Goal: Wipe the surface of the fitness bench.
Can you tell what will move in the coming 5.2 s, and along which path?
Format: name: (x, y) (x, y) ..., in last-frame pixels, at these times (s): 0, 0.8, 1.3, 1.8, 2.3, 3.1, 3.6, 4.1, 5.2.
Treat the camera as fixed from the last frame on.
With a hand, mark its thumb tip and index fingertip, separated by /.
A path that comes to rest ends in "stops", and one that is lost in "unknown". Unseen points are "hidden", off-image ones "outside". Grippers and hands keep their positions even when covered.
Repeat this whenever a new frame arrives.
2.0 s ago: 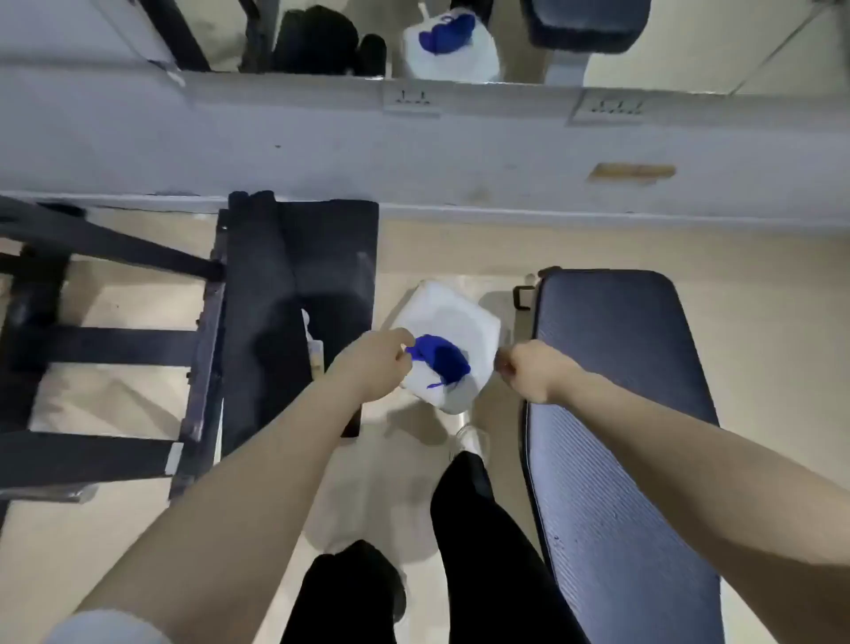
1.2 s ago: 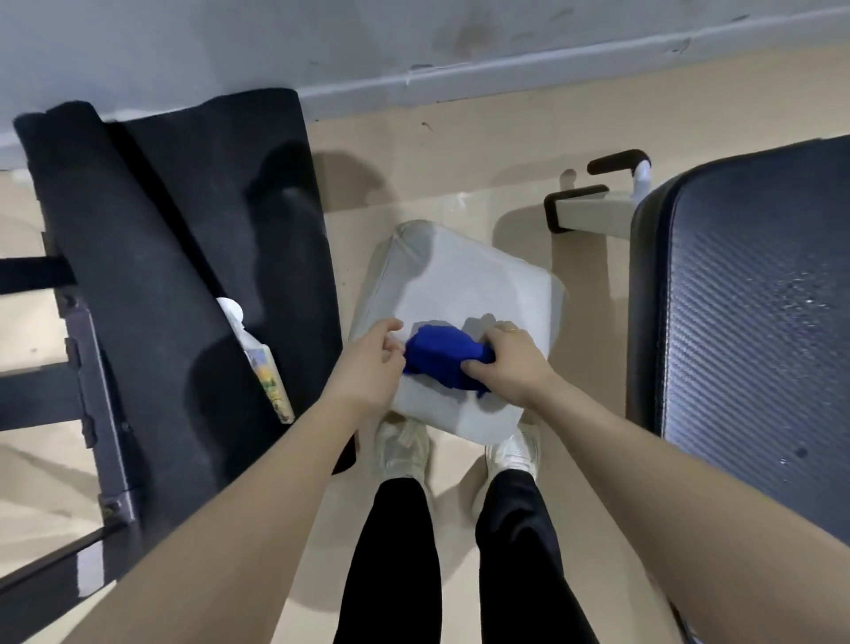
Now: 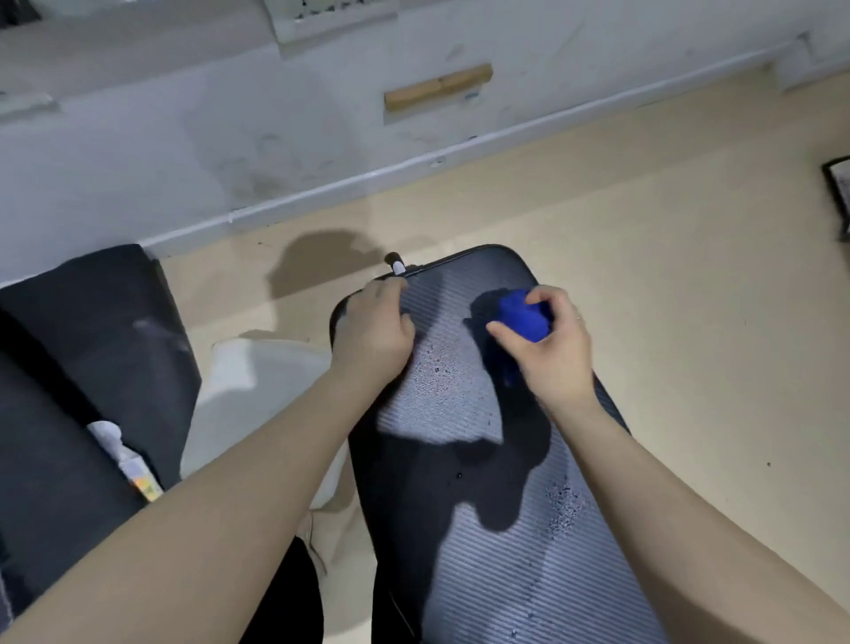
blue towel: (523, 320) (505, 265) (452, 272) (368, 308) (378, 317) (403, 338) (451, 325) (503, 326) (403, 355)
left hand: (405, 312)/(400, 279) (407, 372)/(404, 277) (355, 311)/(356, 279) (307, 330)/(339, 322) (301, 335)/(337, 333) (340, 354)/(369, 345) (368, 411)/(368, 358) (427, 434)/(331, 406) (339, 413)/(362, 415)
right hand: (488, 325)/(519, 301) (487, 287)/(487, 247) (431, 287)/(448, 252) (350, 338)/(356, 309) (361, 337)/(358, 306) (396, 365)/(385, 332) (433, 340)/(432, 309) (486, 331)/(486, 302) (384, 371)/(386, 340)

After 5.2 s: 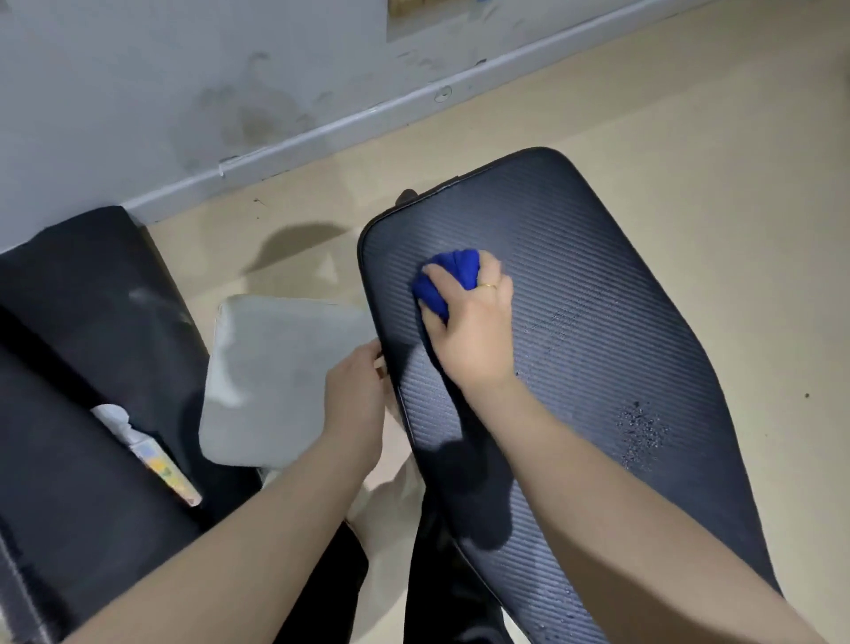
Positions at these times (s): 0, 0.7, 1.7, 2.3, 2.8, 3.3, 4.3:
blue towel: (446, 279) (445, 380) (485, 327) (536, 375) (589, 344) (618, 319) (487, 401)
left hand: (378, 350)/(406, 349) (393, 374)/(411, 375) (399, 369)/(388, 341) (482, 412)/(469, 360) (539, 426)/(532, 350) (530, 436)/(518, 362) (478, 481)/(446, 377)
right hand: (425, 300)/(423, 265) (427, 400)/(423, 366) (475, 344)/(461, 300) (525, 389)/(517, 345) (576, 346)/(580, 314) (603, 322)/(609, 290) (473, 422)/(461, 386)

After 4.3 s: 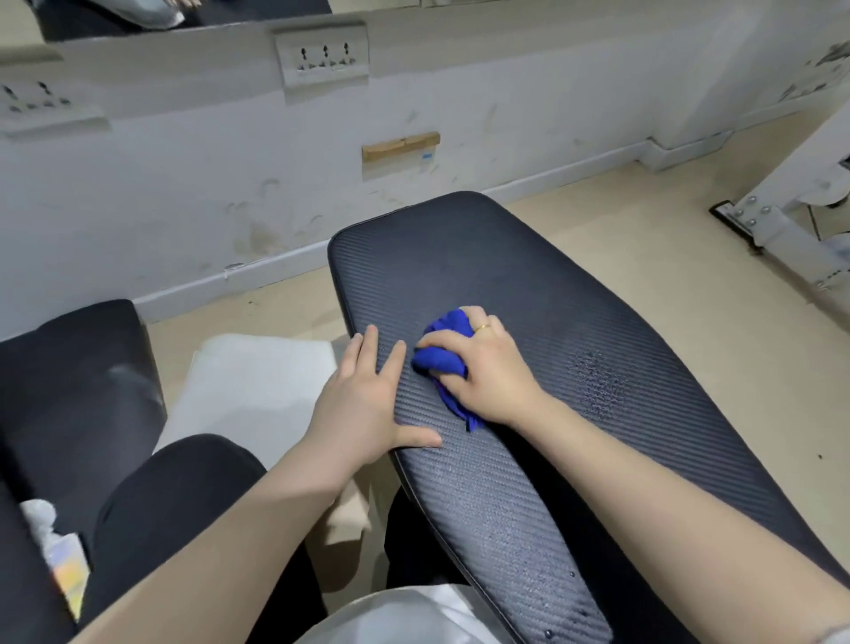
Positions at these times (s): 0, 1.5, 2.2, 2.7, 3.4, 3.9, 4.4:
blue towel: (445, 349) (452, 374) (413, 395) (485, 435) (576, 357) (617, 339) (646, 340)
left hand: (445, 432)/(403, 327) (386, 415)/(380, 390) (390, 412)/(382, 390) (428, 438)/(387, 370) (529, 434)/(514, 345) (548, 450)/(527, 377) (559, 431)/(515, 385)
right hand: (432, 367)/(420, 343) (461, 404)/(432, 382) (419, 419)/(404, 394) (483, 465)/(475, 419) (584, 377)/(561, 342) (620, 359)/(600, 321) (645, 360)/(633, 325)

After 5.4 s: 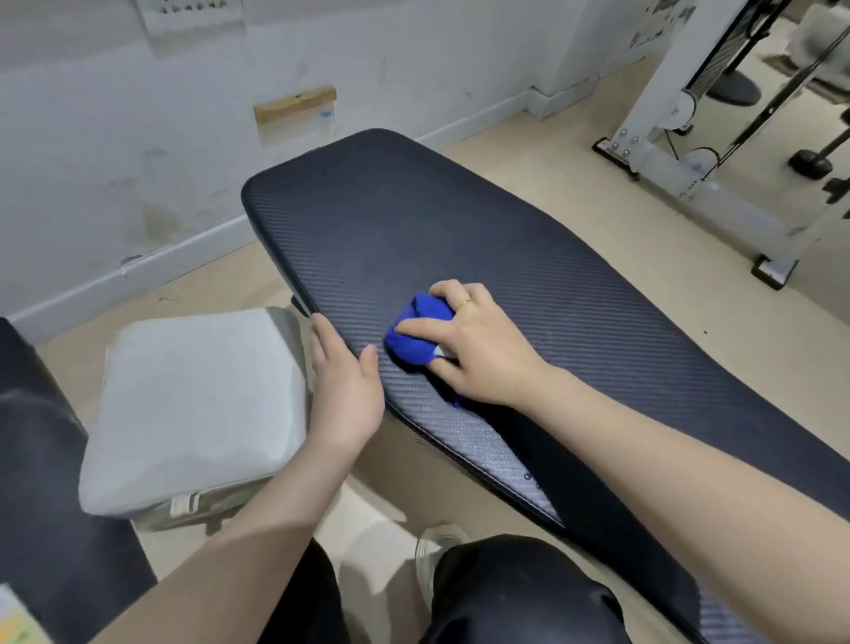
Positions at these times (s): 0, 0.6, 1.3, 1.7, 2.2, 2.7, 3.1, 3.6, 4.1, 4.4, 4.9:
blue towel: (420, 332) (454, 326) (487, 418) (482, 375) (516, 362) (547, 344) (537, 319) (567, 314) (598, 275) (615, 321) (607, 368)
left hand: (364, 341)/(312, 306) (361, 340)/(314, 307) (379, 380)/(358, 372) (424, 421)/(377, 398) (427, 400)/(382, 412) (460, 394)/(388, 410) (463, 393)/(370, 406) (551, 402)/(434, 376) (547, 405)/(447, 368) (550, 406)/(466, 360) (545, 404)/(461, 362)
right hand: (430, 346)/(400, 322) (460, 352)/(440, 327) (516, 444)/(468, 421) (498, 394)/(460, 362) (528, 376)/(500, 344) (561, 361)/(526, 331) (561, 335)/(518, 316) (585, 323)/(548, 310) (612, 289)/(577, 271) (635, 335)/(595, 310) (637, 388)/(583, 362)

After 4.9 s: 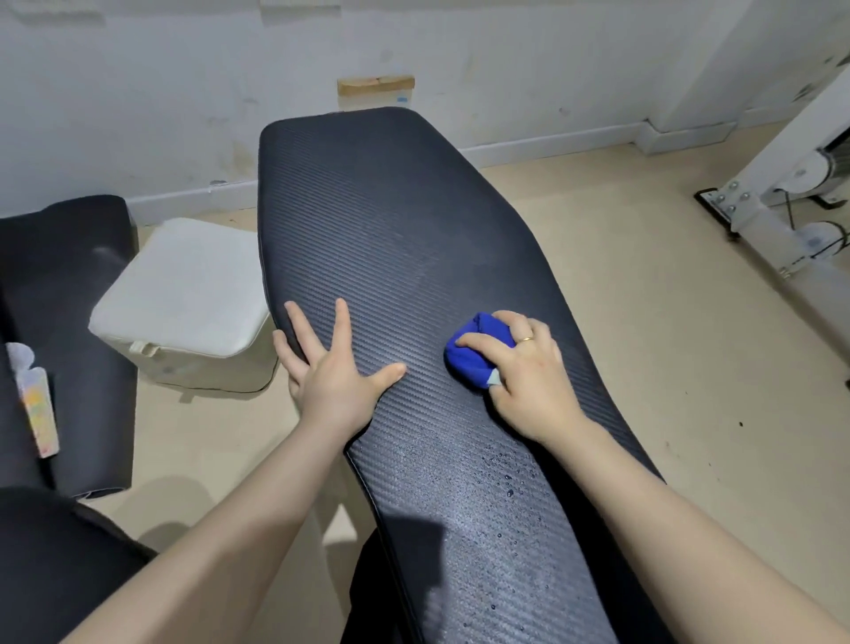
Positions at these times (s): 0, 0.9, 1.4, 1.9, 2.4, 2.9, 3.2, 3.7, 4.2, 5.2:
blue towel: (478, 351) (371, 427) (383, 452) (423, 451) (500, 406) (562, 360) (539, 399) (570, 409) (473, 445) (410, 480)
left hand: (402, 358)/(340, 293) (319, 357)/(344, 355) (318, 349)/(347, 361) (389, 377)/(309, 366) (426, 469)/(432, 433) (428, 439)/(420, 442) (419, 444)/(424, 437) (411, 448)/(424, 438) (394, 435)/(383, 361) (370, 434)/(329, 406)
right hand: (496, 377)/(460, 339) (390, 450)/(346, 414) (412, 474)/(357, 441) (445, 475)/(410, 425) (505, 427)/(494, 383) (567, 375)/(555, 336) (554, 419)/(527, 372) (584, 432)/(554, 386) (487, 473)/(461, 421) (412, 517)/(401, 455)

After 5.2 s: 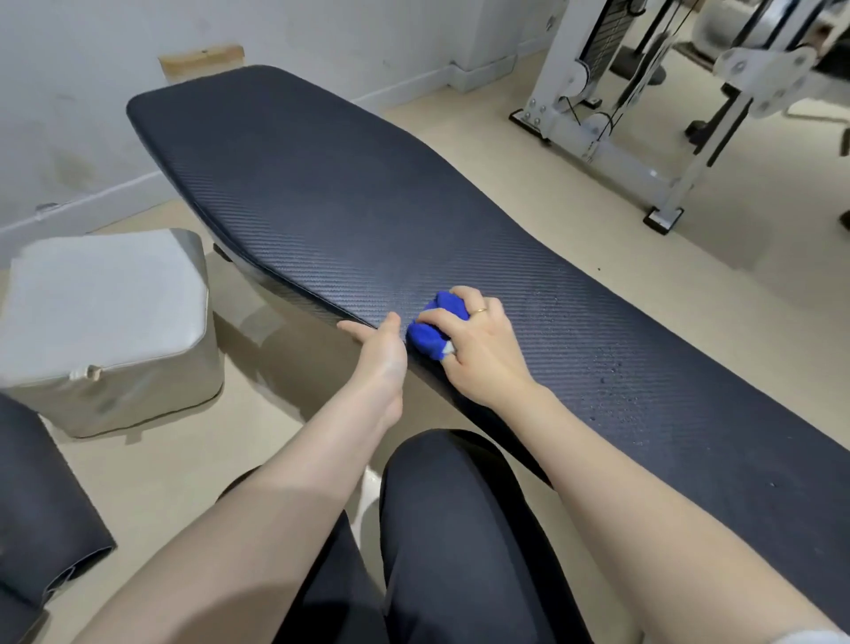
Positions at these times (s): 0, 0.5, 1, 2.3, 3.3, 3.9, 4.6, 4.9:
blue towel: (436, 325) (462, 321) (481, 318) (511, 253) (538, 256) (553, 306) (526, 301) (475, 321)
left hand: (388, 313)/(336, 319) (402, 309)/(338, 327) (432, 334)/(353, 331) (462, 320)/(384, 338) (546, 335)/(513, 299) (548, 335)/(507, 314) (462, 362)/(431, 354) (424, 373)/(431, 369)
right hand: (451, 343)/(419, 316) (476, 338)/(445, 315) (489, 335)/(465, 311) (516, 268)/(495, 247) (542, 270)/(522, 244) (567, 318)/(531, 300) (534, 314)/(504, 289) (490, 332)/(456, 316)

